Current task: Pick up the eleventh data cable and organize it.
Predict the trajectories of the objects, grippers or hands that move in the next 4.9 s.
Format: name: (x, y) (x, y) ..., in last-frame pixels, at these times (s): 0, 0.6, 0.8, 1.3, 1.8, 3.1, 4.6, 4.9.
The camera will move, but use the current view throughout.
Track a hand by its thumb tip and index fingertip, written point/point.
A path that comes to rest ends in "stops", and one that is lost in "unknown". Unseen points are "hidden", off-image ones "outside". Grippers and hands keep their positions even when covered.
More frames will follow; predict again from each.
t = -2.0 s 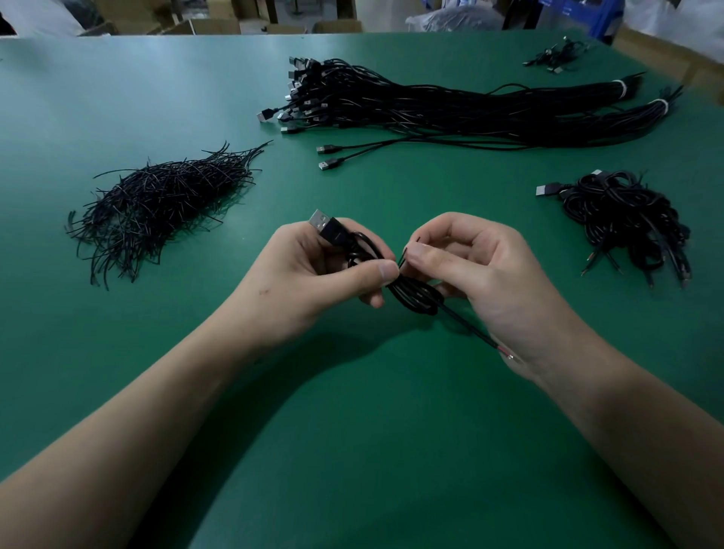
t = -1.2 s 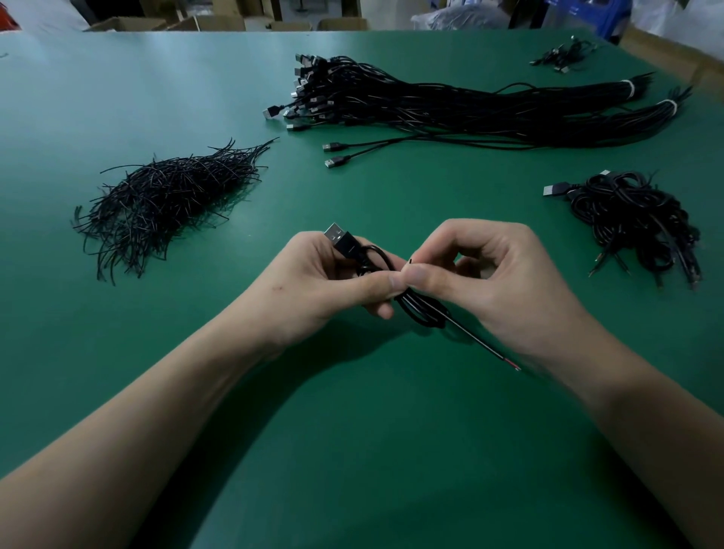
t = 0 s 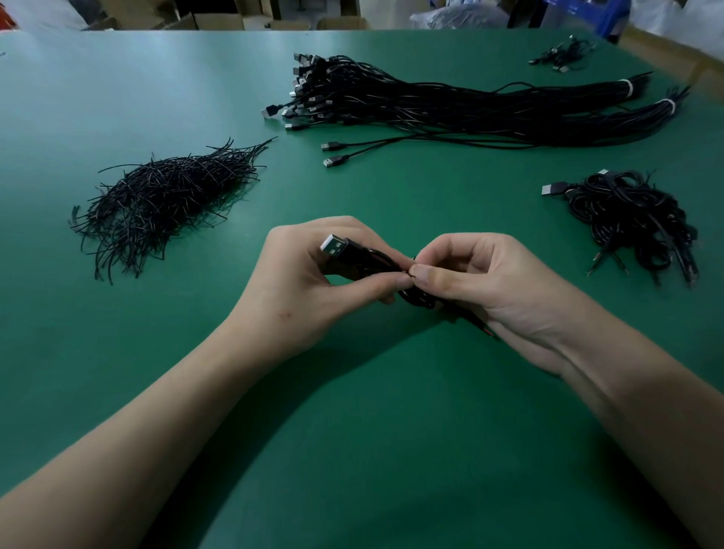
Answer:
black USB cable: (409, 291) (416, 294) (419, 296) (425, 311) (420, 307) (407, 299) (397, 269) (403, 283)
black twist tie: (409, 273) (424, 284) (426, 282) (423, 303) (415, 271) (408, 274) (413, 251) (414, 269)
left hand: (407, 276)/(406, 266) (419, 284)/(418, 269) (419, 280)/(421, 271) (413, 300)/(415, 300) (410, 296)/(415, 295) (401, 290)/(401, 282) (401, 262)/(394, 250) (407, 273)/(411, 249)
right hand: (413, 277)/(411, 277) (417, 296)/(418, 283) (428, 280)/(409, 276) (420, 293)/(400, 296) (411, 274)/(388, 310) (402, 290)/(410, 288) (414, 253)/(421, 263) (415, 269)/(426, 298)

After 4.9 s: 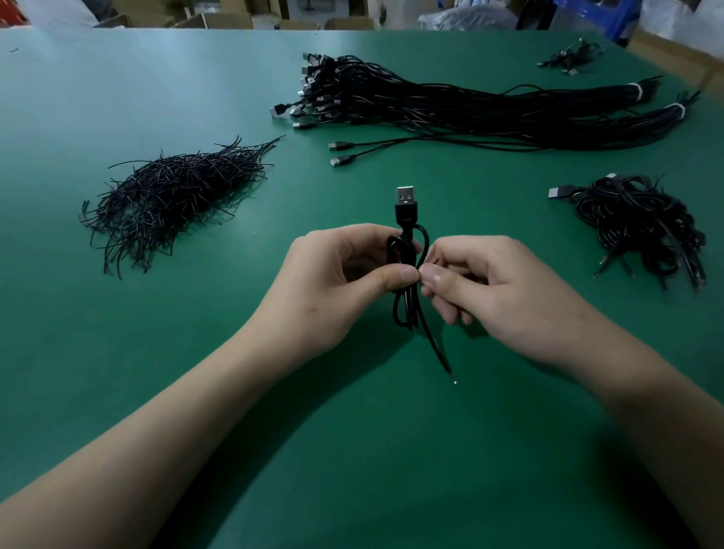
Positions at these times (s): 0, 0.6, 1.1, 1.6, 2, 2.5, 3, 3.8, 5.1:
black USB cable: (408, 283) (433, 253) (411, 245) (411, 268) (429, 249) (409, 260) (425, 239) (424, 249) (409, 263)
black twist tie: (420, 269) hidden hidden hidden hidden hidden hidden hidden (424, 254)
left hand: (413, 273)/(417, 249) (390, 224)/(423, 216) (413, 252)/(409, 242) (409, 235)/(398, 286) (413, 250)/(400, 237) (406, 241)/(410, 271) (401, 233)/(404, 239) (409, 251)/(400, 242) (375, 207)/(388, 269)
right hand: (421, 269)/(432, 298) (436, 232)/(434, 259) (421, 251)/(423, 269) (424, 246)/(428, 272) (428, 259)/(434, 275) (426, 246)/(429, 270) (431, 248)/(431, 261) (417, 268)/(422, 273) (419, 250)/(425, 273)

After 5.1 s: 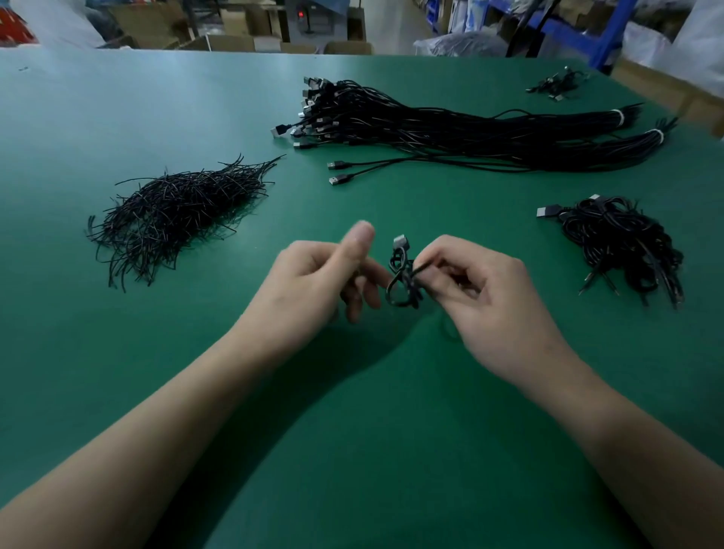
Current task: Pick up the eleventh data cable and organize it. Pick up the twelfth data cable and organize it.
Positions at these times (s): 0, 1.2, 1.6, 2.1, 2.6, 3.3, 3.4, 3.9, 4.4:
black USB cable: (404, 278) (418, 221) (493, 208) (617, 224) hidden hidden hidden hidden hidden
black USB cable: (442, 163) (442, 163) (442, 163) (456, 160) (452, 161) (451, 150) (453, 122) outside (401, 168)
black twist tie: (419, 271) (435, 209) hidden hidden hidden hidden hidden hidden hidden
left hand: (372, 226)/(385, 284) (417, 209)/(412, 236) (460, 199)/(465, 219) (350, 181)/(340, 169) (383, 167)/(390, 182) (363, 201)/(368, 208) (376, 218)/(375, 220) (372, 202)/(371, 200) (388, 254)/(384, 245)
right hand: (413, 267)/(419, 288) (453, 227)/(425, 234) (491, 212)/(489, 234) (615, 203)/(643, 200) (484, 211)/(488, 212) (468, 123)/(449, 128) (459, 96)/(438, 106) (389, 61)/(360, 92) (389, 157)/(369, 168)

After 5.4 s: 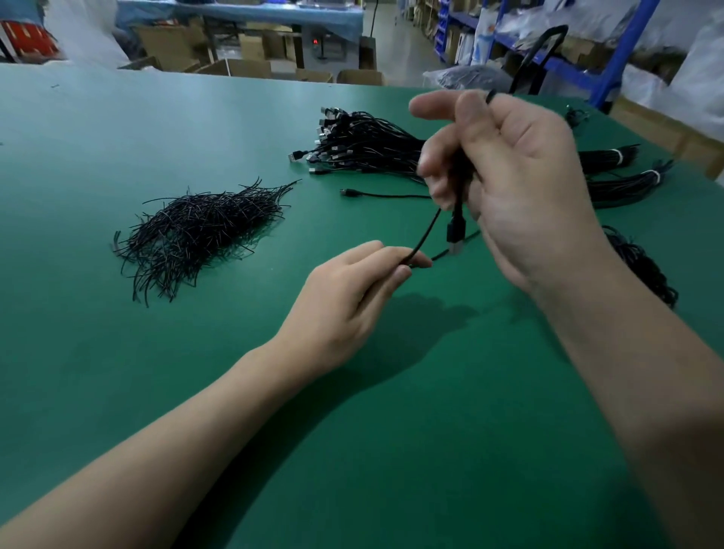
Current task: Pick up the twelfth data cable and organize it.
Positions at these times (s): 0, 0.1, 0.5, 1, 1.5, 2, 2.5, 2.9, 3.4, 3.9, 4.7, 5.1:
black USB cable: (450, 195) (451, 201) (412, 269) (440, 257) (435, 289) (445, 329) (463, 265) (434, 295) (423, 311) (419, 303) (403, 304) (419, 312)
left hand: (401, 262)/(421, 257) (401, 259)/(418, 254) (397, 258)/(390, 263) (403, 257)/(423, 256) (422, 287)/(410, 286) (417, 280)/(413, 271) (431, 310)/(425, 328) (426, 296)/(403, 291) (423, 305)/(425, 291) (408, 280)/(403, 283) (399, 269)/(385, 277) (402, 259)/(391, 267)
right hand: (461, 103)/(414, 123) (443, 120)/(407, 144) (409, 237)/(409, 289) (437, 259)/(430, 294) (425, 234)/(413, 258) (429, 302)/(420, 353) (467, 219)/(448, 242) (432, 261)/(423, 298) (413, 334)/(406, 360) (410, 316)/(397, 327) (407, 297)/(413, 314) (429, 296)/(388, 343)

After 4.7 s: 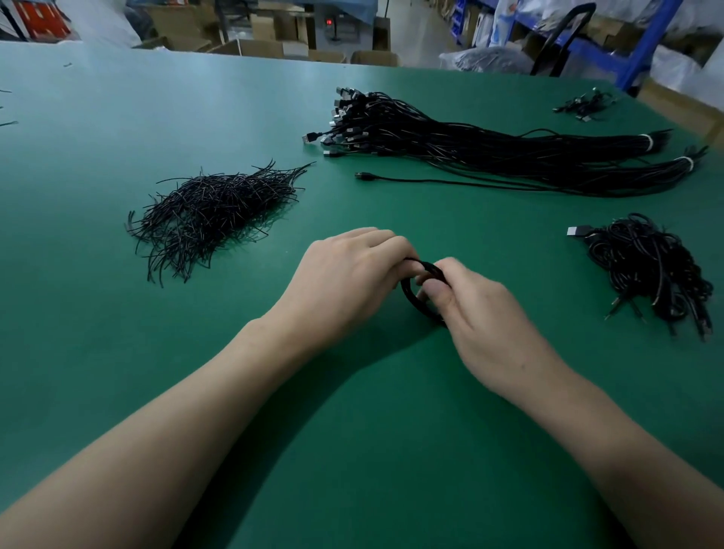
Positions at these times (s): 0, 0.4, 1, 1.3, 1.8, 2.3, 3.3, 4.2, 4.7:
black USB cable: (424, 289) (444, 296) (432, 274) (438, 273) (433, 292) (435, 292) (459, 256) (442, 288) (445, 271)
black twist tie: hidden hidden hidden hidden hidden hidden hidden (303, 211) (436, 285)
left hand: (420, 253)/(404, 261) (426, 241)/(412, 250) (416, 244)/(405, 250) (424, 273)/(439, 237) (432, 283)/(421, 283) (423, 283)/(413, 284) (446, 268)/(456, 306) (298, 212)/(302, 210) (428, 278)/(433, 281)
right hand: (427, 282)/(432, 300) (454, 280)/(408, 328) (441, 273)/(452, 312) (440, 269)/(455, 306) (433, 297)/(462, 321) (430, 301)/(454, 310) (456, 243)/(437, 265) (437, 276)/(433, 305) (442, 260)/(430, 289)

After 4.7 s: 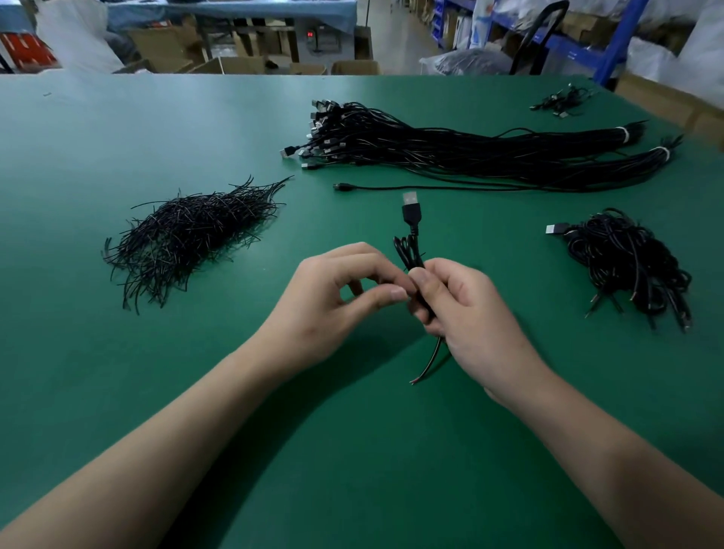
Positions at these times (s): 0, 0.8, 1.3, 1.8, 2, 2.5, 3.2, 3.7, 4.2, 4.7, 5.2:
black USB cable: (417, 281) (406, 271) (398, 276) (395, 272) (392, 269) (384, 279) (386, 285) (390, 291) (393, 298) (404, 298) (410, 291)
black twist tie: (408, 295) (411, 282) (408, 290) (414, 271) (414, 267) (401, 263) (403, 268) (401, 280) (402, 287) (409, 289) (418, 287)
left hand: (401, 289)/(405, 291) (401, 285)/(376, 260) (394, 293)/(389, 261) (395, 285)/(392, 245) (398, 280)/(397, 251) (392, 272)/(399, 247) (402, 277)/(399, 253) (402, 303)/(413, 271) (409, 300)/(397, 292) (393, 298)/(399, 299) (397, 295)/(401, 305)
right hand: (413, 270)/(405, 300) (407, 276)/(401, 303) (405, 286)/(383, 293) (394, 278)/(372, 292) (393, 278)/(374, 299) (405, 277)/(403, 279) (403, 274)/(403, 276) (408, 276)/(403, 282) (410, 277)/(406, 287) (415, 276)/(411, 283) (428, 266)/(425, 280)

